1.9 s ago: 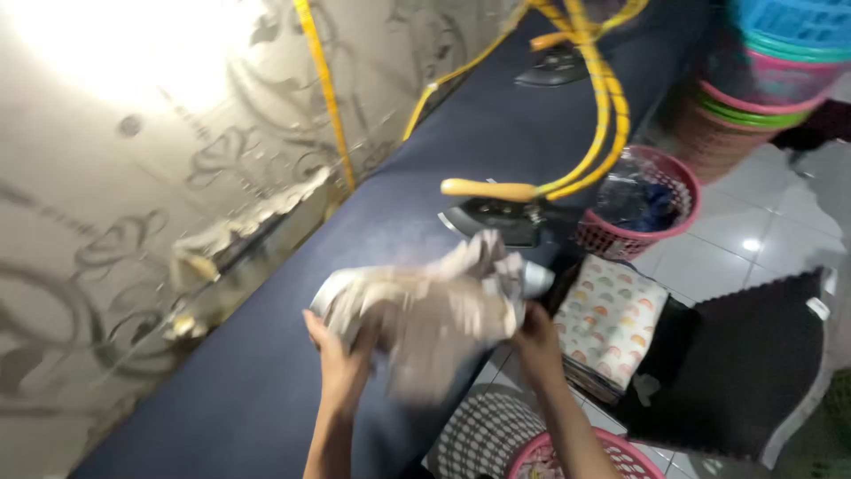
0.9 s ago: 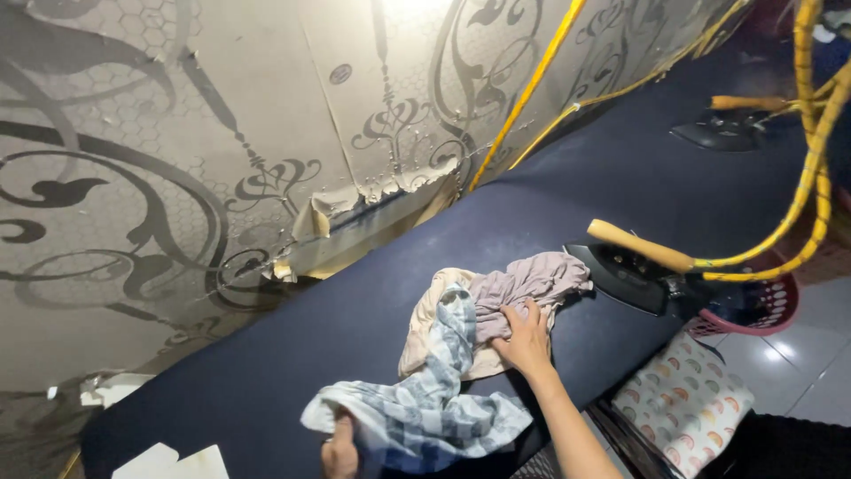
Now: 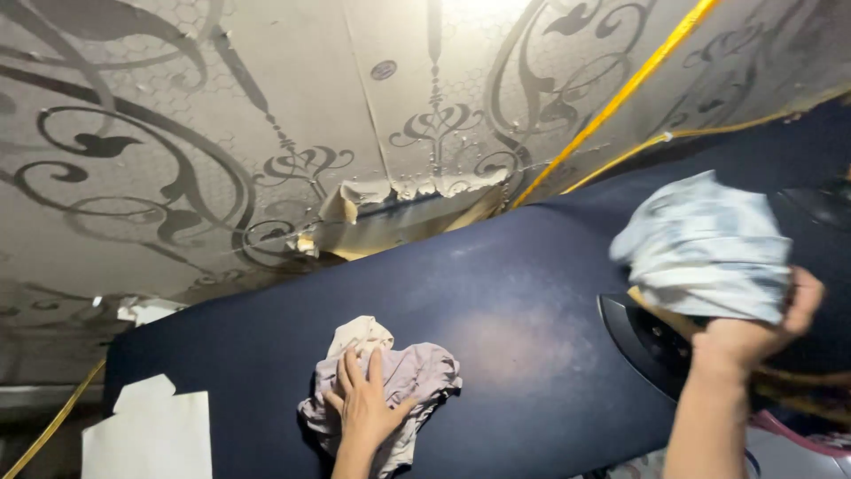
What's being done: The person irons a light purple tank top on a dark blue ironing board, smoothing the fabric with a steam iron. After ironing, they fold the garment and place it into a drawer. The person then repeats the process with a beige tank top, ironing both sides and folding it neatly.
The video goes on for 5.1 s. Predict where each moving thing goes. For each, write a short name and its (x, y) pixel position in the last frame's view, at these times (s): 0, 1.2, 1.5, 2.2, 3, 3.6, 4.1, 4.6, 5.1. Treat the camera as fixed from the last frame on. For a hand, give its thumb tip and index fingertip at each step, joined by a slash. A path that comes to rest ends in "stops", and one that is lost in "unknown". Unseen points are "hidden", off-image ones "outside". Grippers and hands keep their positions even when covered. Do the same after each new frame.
light purple tank top: (415, 374) (536, 305) (476, 334) (476, 316) (426, 305) (428, 331) (457, 320) (414, 274) (367, 161)
beige tank top: (356, 339) (242, 417) (238, 421) (194, 465) stops
blue and white patterned garment: (705, 250) (742, 291) stops
left hand: (412, 399)/(383, 347) outside (315, 409)/(307, 401) (397, 309)/(394, 310) (350, 319)/(363, 303) (342, 328)/(344, 307) (387, 299)/(393, 287) (307, 193)/(309, 200) (117, 96)/(142, 77)
right hand: (761, 268)/(773, 267) (596, 282)/(590, 273) (531, 303)/(524, 286) (542, 339)/(546, 339) (511, 295)/(494, 287) (513, 252)/(517, 243) (410, 334)/(403, 324) (496, 283)/(484, 258) (562, 138)/(577, 117)

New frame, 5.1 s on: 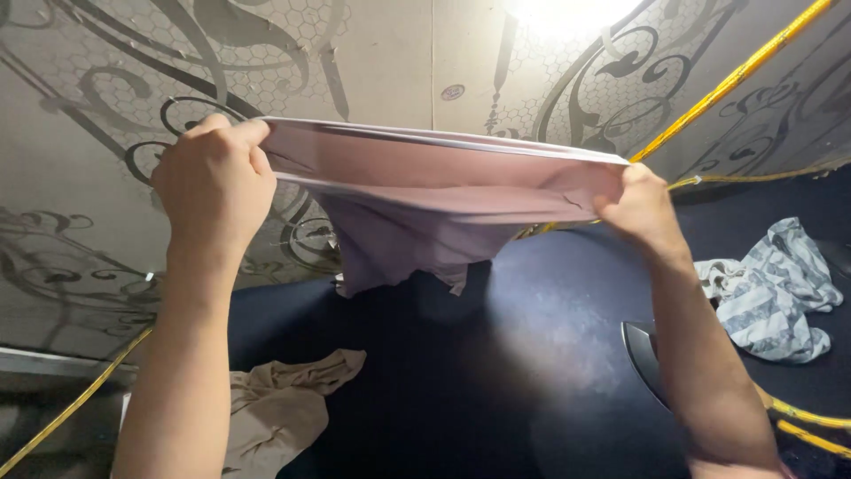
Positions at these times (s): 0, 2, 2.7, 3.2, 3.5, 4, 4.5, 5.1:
light purple tank top: (432, 206) (472, 429) (475, 432) (461, 452) (449, 451) (452, 447) (444, 432) (477, 369)
black steam iron with wooden handle: (649, 359) (649, 359) (649, 359) (649, 359) (684, 456) (643, 457) (514, 424) (524, 398)
right hand: (604, 192)/(617, 174) outside outside outside (716, 441)/(744, 431) (662, 431)/(672, 417) (521, 433)/(530, 396) (524, 422)/(536, 403)

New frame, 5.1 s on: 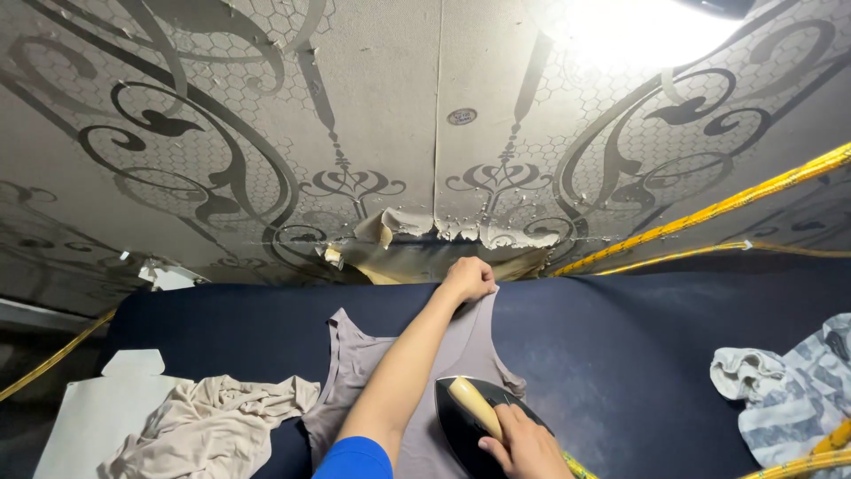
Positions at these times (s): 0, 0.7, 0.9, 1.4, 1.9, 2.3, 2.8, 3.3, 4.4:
light purple tank top: (445, 373) (420, 454) (409, 456) (430, 413) (447, 452) (447, 452) (447, 452) (447, 452) outside
beige tank top: (206, 428) (206, 428) (206, 428) (206, 428) (221, 475) (215, 447) (188, 473) stops
black steam iron with wooden handle: (476, 422) (484, 354) (491, 351) outside (357, 384) (359, 443) (421, 448) outside (645, 454)
left hand: (493, 288)/(488, 283) (372, 308)/(372, 307) (354, 329)/(338, 322) (354, 317)/(348, 316) (252, 466)/(234, 413) (169, 447)/(154, 451) outside outside outside
right hand: (482, 439)/(498, 420) (485, 355)/(511, 345) (495, 355)/(518, 346) outside/(441, 472) (361, 372)/(370, 371) (353, 452)/(372, 434) (410, 462)/(431, 452) outside (502, 439)/(527, 424)

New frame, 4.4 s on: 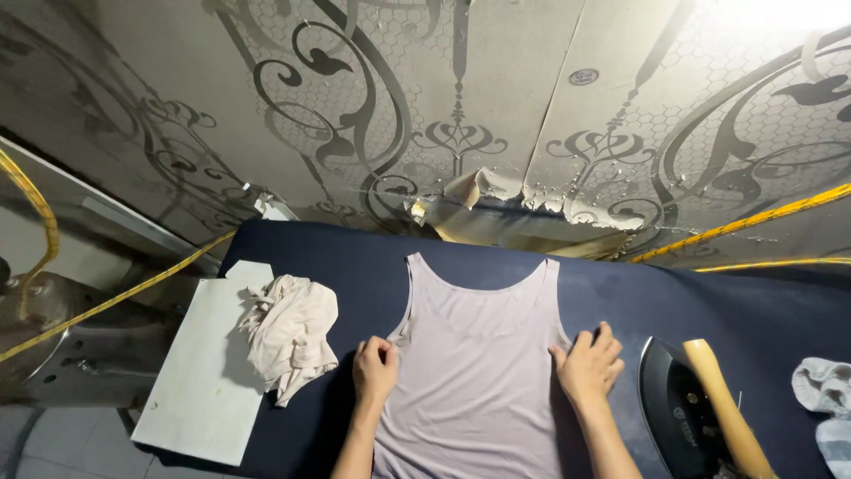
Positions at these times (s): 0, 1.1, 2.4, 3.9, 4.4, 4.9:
light purple tank top: (476, 373) (475, 315) (436, 257) stops
black steam iron with wooden handle: (691, 406) (691, 406) (652, 368) (532, 314) (389, 325) (541, 372)
left hand: (395, 350)/(384, 350) (391, 330)/(385, 331) (392, 265)/(386, 245) (364, 384)/(352, 384) (337, 378)/(327, 379) (350, 354)/(317, 343)
right hand: (558, 349)/(584, 342) (557, 370)/(569, 375) (648, 366)/(678, 369) (538, 306)/(549, 295) (388, 326)/(403, 313) (559, 372)/(560, 357)

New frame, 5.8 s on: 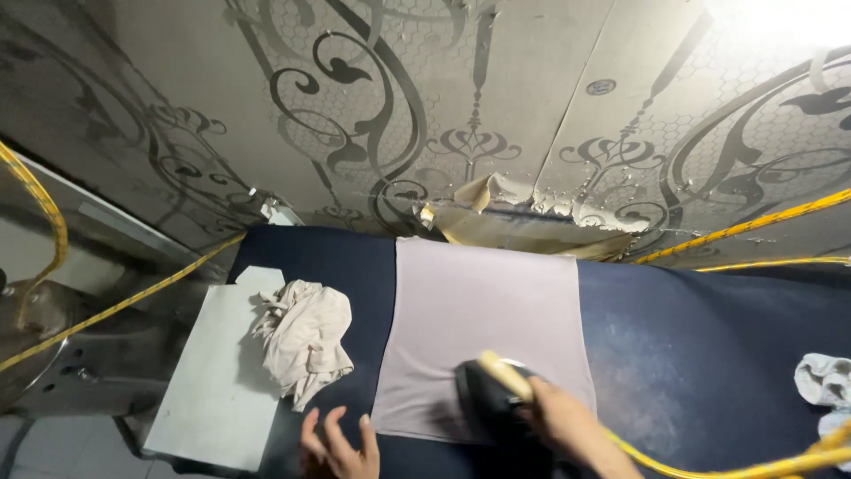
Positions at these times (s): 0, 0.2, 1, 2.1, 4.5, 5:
light purple tank top: (484, 333) (502, 354) (528, 347) (503, 445) (545, 413) (536, 358)
black steam iron with wooden handle: (503, 397) (688, 418) (731, 423) stops
left hand: (364, 423)/(338, 418) (396, 437)/(381, 429) (555, 454)/(521, 408) (388, 466)/(393, 456) (455, 380)/(459, 370) (404, 288)/(399, 280)
right hand: (526, 415)/(530, 392) (702, 446)/(733, 416) (557, 417)/(547, 388) (568, 359)/(567, 379) (633, 326)/(637, 310) (554, 429)/(554, 409)

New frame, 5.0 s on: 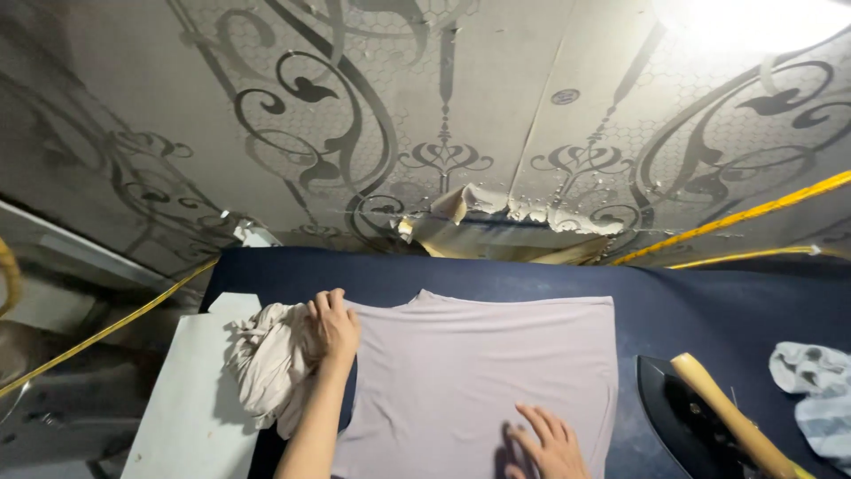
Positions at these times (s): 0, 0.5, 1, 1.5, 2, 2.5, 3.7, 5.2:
light purple tank top: (479, 386) (452, 401) (452, 401) (452, 401) (452, 401) (452, 401) (528, 423) (551, 395)
beige tank top: (275, 363) (275, 363) (275, 363) (293, 329) (295, 357) stops
black steam iron with wooden handle: (695, 419) (695, 419) (669, 405) (487, 368) (419, 348) (337, 471) (777, 453) (777, 453)
left hand: (357, 308)/(351, 300) (490, 379)/(485, 329) (364, 329)/(352, 297) (328, 372)/(309, 346) (341, 438)/(324, 443) (268, 456)/(253, 461) outside (360, 418)/(357, 401)

